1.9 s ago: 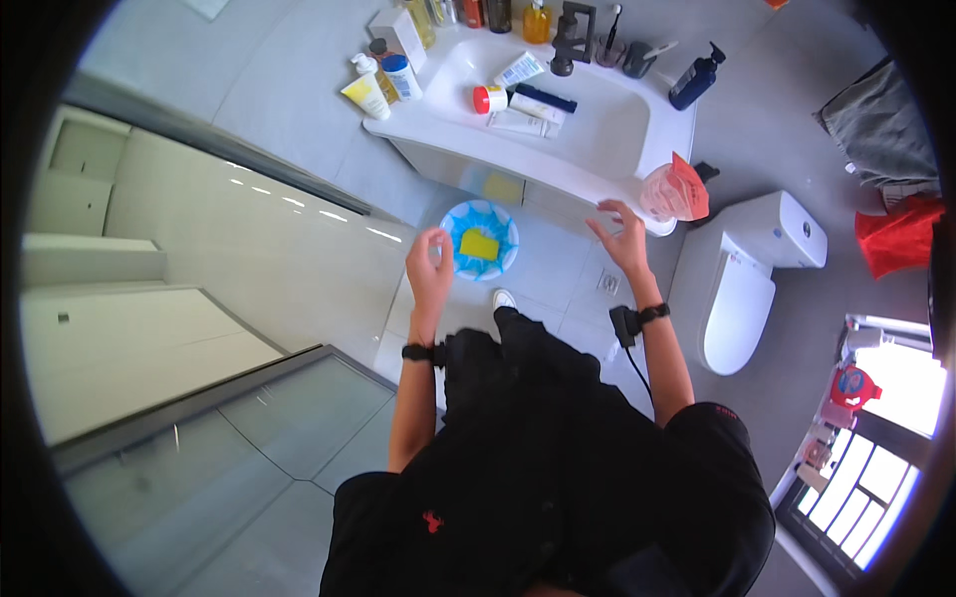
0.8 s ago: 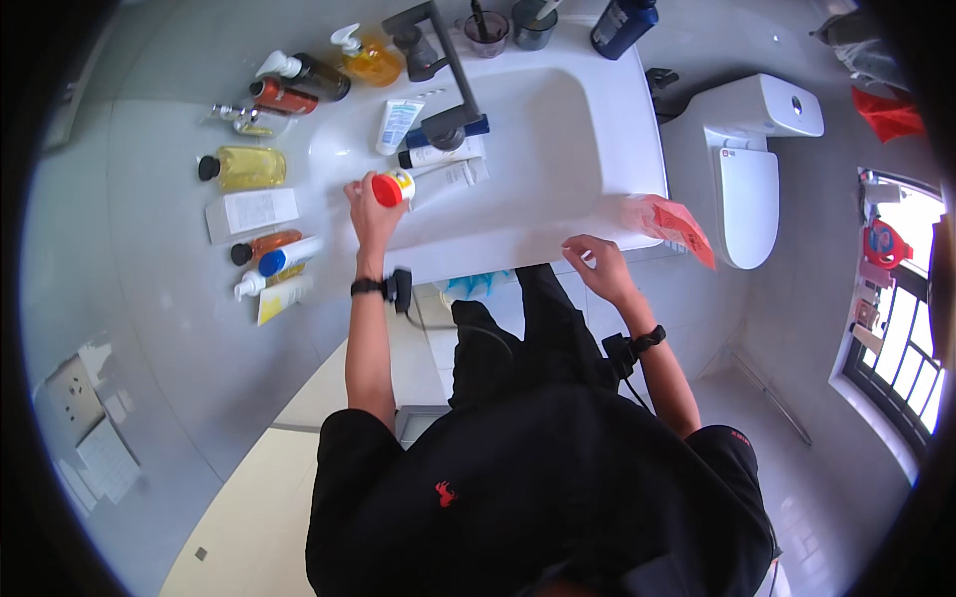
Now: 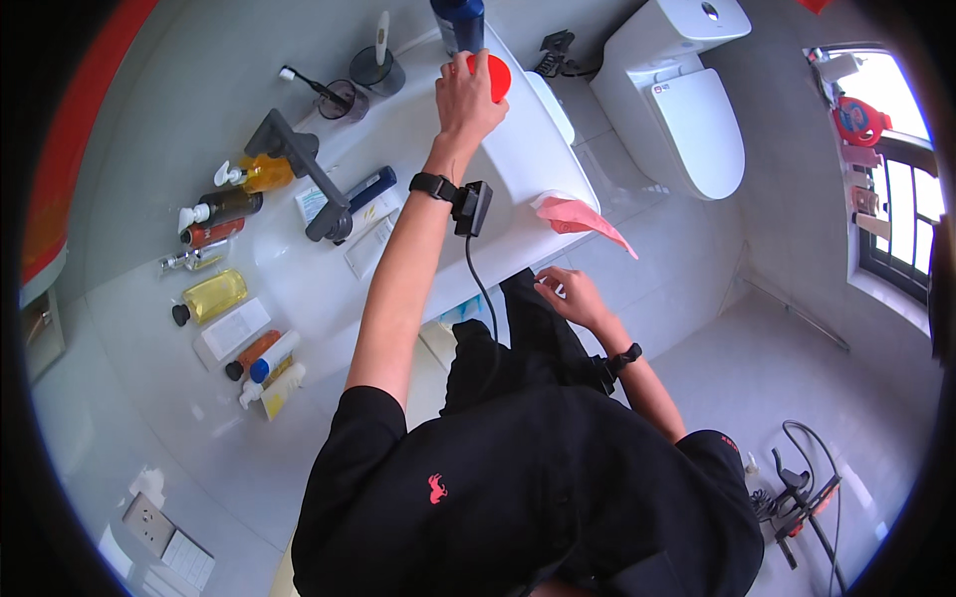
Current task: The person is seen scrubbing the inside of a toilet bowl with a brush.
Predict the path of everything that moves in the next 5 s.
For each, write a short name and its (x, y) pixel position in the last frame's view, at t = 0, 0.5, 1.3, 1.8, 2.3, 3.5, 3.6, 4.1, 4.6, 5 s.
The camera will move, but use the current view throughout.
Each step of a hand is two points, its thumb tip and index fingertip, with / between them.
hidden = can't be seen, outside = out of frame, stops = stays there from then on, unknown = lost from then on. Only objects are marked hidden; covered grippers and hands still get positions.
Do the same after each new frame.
plain white tube: (370, 246) (370, 246) (375, 245) (411, 198) (538, 118) (529, 118) (529, 118) (529, 118) (509, 114) (373, 274)
cream tube with black cap: (373, 213) (373, 213) (373, 213) (373, 214) (370, 216) (376, 247) (386, 240) (472, 245) (568, 283) (678, 303)
left hand: (499, 95)/(485, 49) (508, 102)/(483, 55) (362, 326)/(359, 325) (365, 227)/(356, 213) (375, 206)/(372, 182) (395, 243)/(386, 223) (401, 247)/(390, 226) (443, 205)/(442, 159) (518, 130)/(505, 110) (404, 266)/(384, 245)
right hand: (539, 284)/(541, 277) (539, 280)/(540, 272) (397, 239)/(380, 229) (421, 181)/(410, 165) (525, 110)/(544, 97) (477, 159)/(549, 142) (452, 204)/(516, 167) (445, 264)/(453, 243) (509, 289)/(528, 265) (600, 288)/(618, 262)

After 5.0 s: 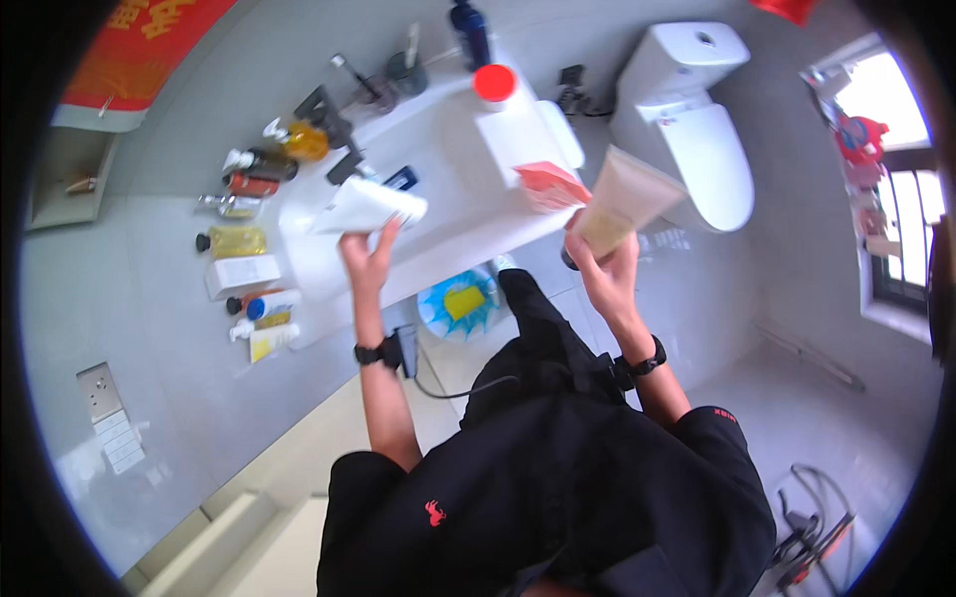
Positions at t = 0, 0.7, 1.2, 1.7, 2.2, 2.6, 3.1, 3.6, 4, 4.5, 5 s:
plain white tube: (370, 207) (782, 233) (881, 288) (886, 273) (880, 270) (881, 272) (881, 277) (881, 277) (881, 277) hidden hidden
cream tube with black cap: (620, 206) (835, 346) (877, 344) (880, 296) (877, 288) (877, 291) (886, 295) (886, 295) (886, 295) hidden hidden
left hand: (400, 215)/(387, 195) (752, 237)/(754, 217) (856, 281)/(858, 273) (862, 271)/(865, 265) (851, 268)/(855, 262) (846, 267)/(851, 256) (827, 247)/(829, 241) (721, 305)/(710, 294) (584, 399)/(582, 381) (467, 354)/(469, 343) (357, 274)/(355, 270)
right hand: (566, 234)/(584, 213) (808, 335)/(816, 337) (861, 333)/(863, 337) (864, 286)/(865, 293) (855, 280)/(858, 287) (851, 284)/(860, 298) (839, 268)/(840, 266) (826, 220)/(829, 204) (713, 247)/(714, 220) (511, 272)/(501, 245) (426, 238)/(424, 221)

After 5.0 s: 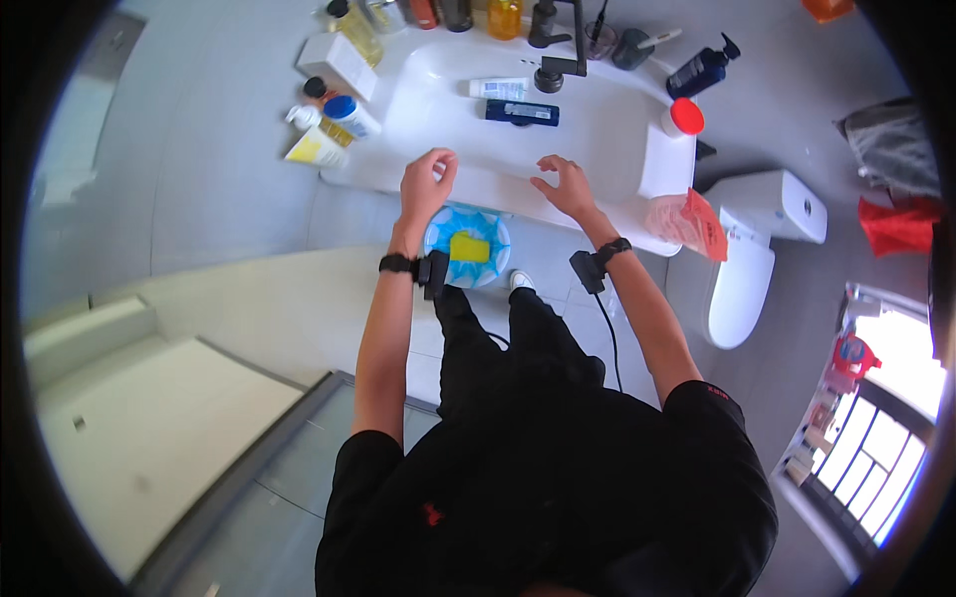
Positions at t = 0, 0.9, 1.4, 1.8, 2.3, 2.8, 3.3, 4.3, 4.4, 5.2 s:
flat dark blue bottle: (521, 113) (529, 116) (576, 139) (661, 141) (687, 148) (697, 137) stops
white tube with blue print: (499, 90) (499, 90) (499, 90) (493, 105) (490, 105) (501, 138) (646, 166) (674, 188) (674, 188) hidden
left hand: (458, 159)/(455, 155) (506, 135)/(506, 121) (506, 100)/(498, 84) (475, 115)/(476, 90) (474, 122)/(471, 95) (488, 154)/(488, 122) (600, 171)/(610, 122) (541, 119)/(542, 128) (541, 119)/(541, 127) (524, 185)/(526, 187)
right hand: (534, 177)/(542, 162) (542, 161)/(553, 134) (559, 163)/(572, 143) (633, 151)/(650, 152) (662, 156)/(677, 164) (644, 155)/(680, 179) (648, 178)/(651, 176) (667, 199)/(666, 177) (666, 200)/(665, 177) (741, 383)/(750, 372)

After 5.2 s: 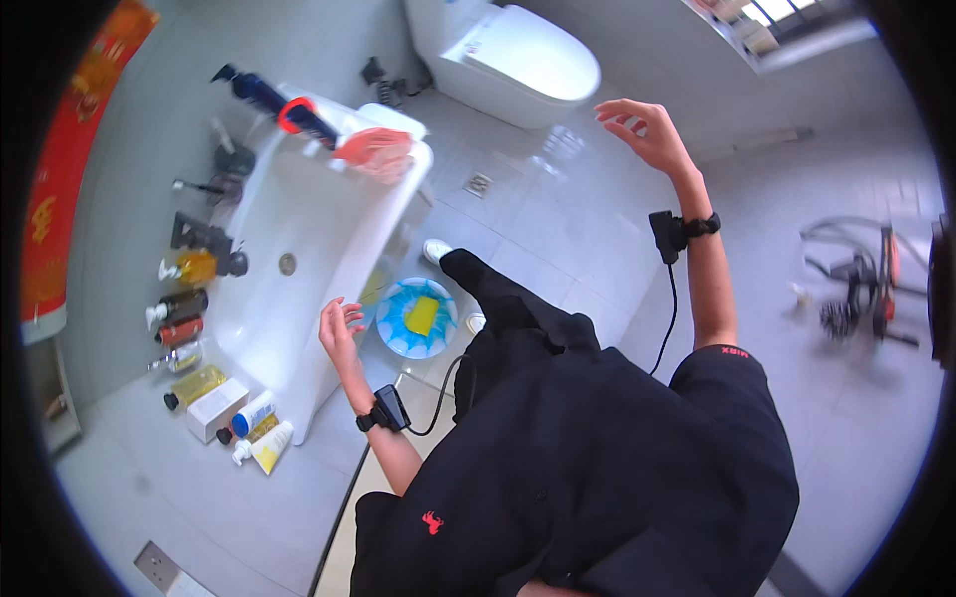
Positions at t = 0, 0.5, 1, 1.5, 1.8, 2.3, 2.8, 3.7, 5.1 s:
blue and white toilet brush: hidden hidden hidden outside outside outside (477, 31) outside (644, 45)
left hand: (333, 302)/(340, 296) (489, 186)/(494, 188) (612, 88)/(615, 98) outside outside (537, 112)/(526, 129) (610, 142)/(610, 154) (592, 125)/(602, 135) (555, 89)/(562, 103)
right hand: (608, 120)/(598, 106) (777, 231)/(780, 223) (766, 155)/(765, 148) outside outside outside (476, 31)/(474, 31) outside (676, 60)/(682, 67)

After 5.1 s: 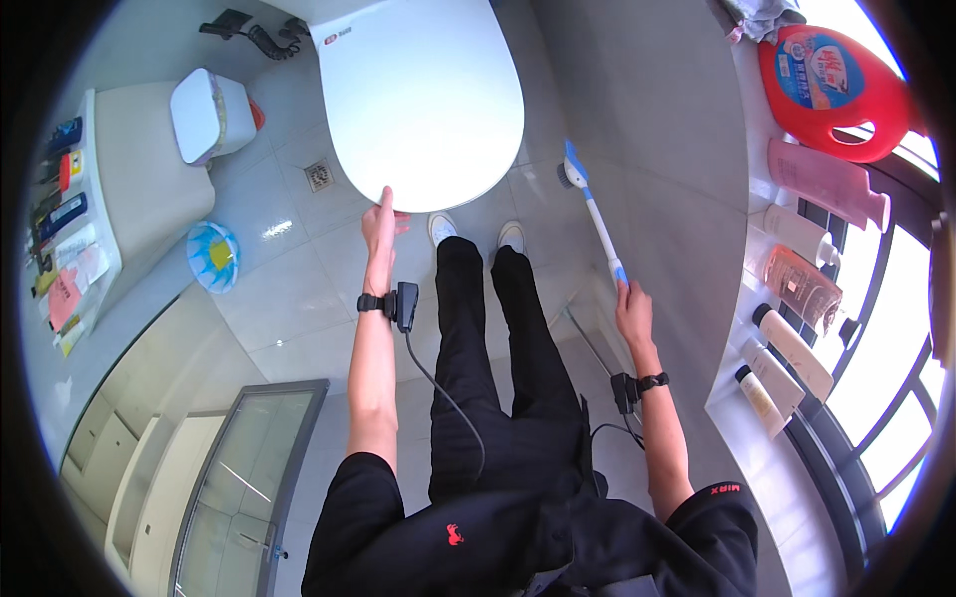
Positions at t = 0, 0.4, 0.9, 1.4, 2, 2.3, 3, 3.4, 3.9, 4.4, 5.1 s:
blue and white toilet brush: (597, 221) (551, 204) (476, 146) (464, 46) (393, 162) (376, 81) (490, 139) (414, 65) (410, 178) (376, 126) (425, 71)
white toilet lid and seat: (423, 101) (406, 77) outside outside outside outside outside (371, 11) outside (390, 1) (326, 40)
left hand: (386, 181)/(398, 196) (335, 147)/(342, 178) (261, 8)/(255, 57) outside/(252, 41) outside/(247, 48) outside/(253, 57) (260, 18)/(259, 73) (268, 33)/(270, 91) (259, 19)/(260, 76) (267, 20)/(270, 71) (258, 32)/(266, 83)
right hand: (620, 276)/(623, 286) (595, 262)/(605, 268) (522, 187)/(522, 166) (525, 71)/(504, 52) (444, 203)/(436, 172) (383, 118)/(391, 104) (545, 183)/(526, 154) (482, 88)/(455, 67) (452, 226)/(446, 195) (398, 174)/(405, 146) (446, 93)/(442, 95)

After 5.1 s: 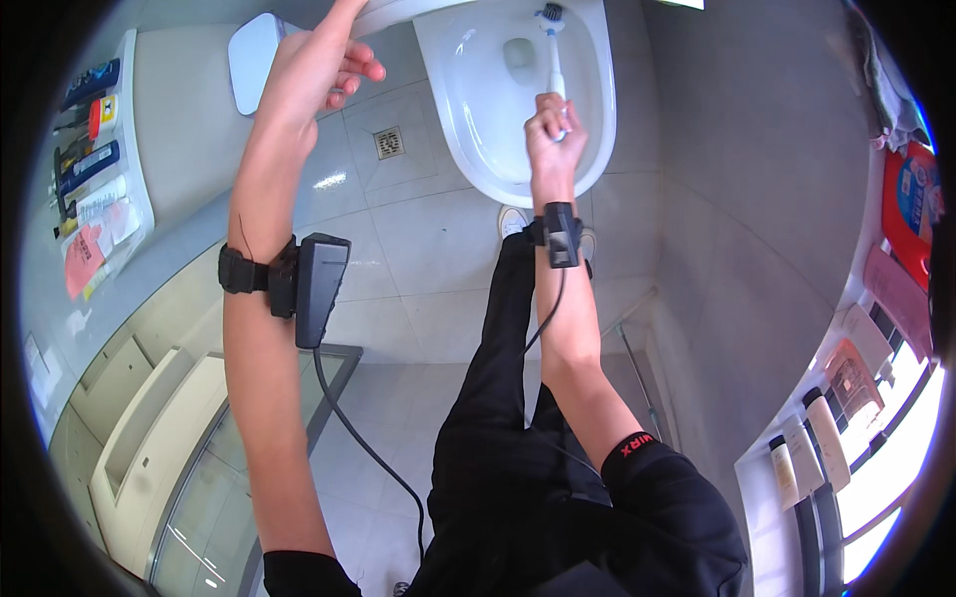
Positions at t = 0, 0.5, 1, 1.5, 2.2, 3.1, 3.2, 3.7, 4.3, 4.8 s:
blue and white toilet brush: (556, 67) (507, 80) (601, 179) (595, 42) (601, 69) (568, 74) (590, 71) (535, 156) (599, 62) (593, 65)
white toilet lid and seat: (448, 3) outside (558, 0) (519, 12) outside outside outside (525, 5) (533, 21) (526, 26)
left hand: outside/(366, 43) outside/(418, 30) outside/(380, 52) outside/(414, 61) outside/(416, 49) outside/(393, 57) outside/(398, 54) (406, 0)/(410, 70) (393, 11)/(396, 79) (418, 14)/(411, 91)
right hand: (565, 92)/(561, 95) (493, 121)/(516, 99) (663, 227)/(639, 191) (655, 81)/(629, 50) (656, 116)/(631, 84) (618, 123)/(599, 89) (642, 123)/(624, 88) (565, 200)/(561, 168) (659, 109)/(629, 74) (655, 107)/(624, 79)

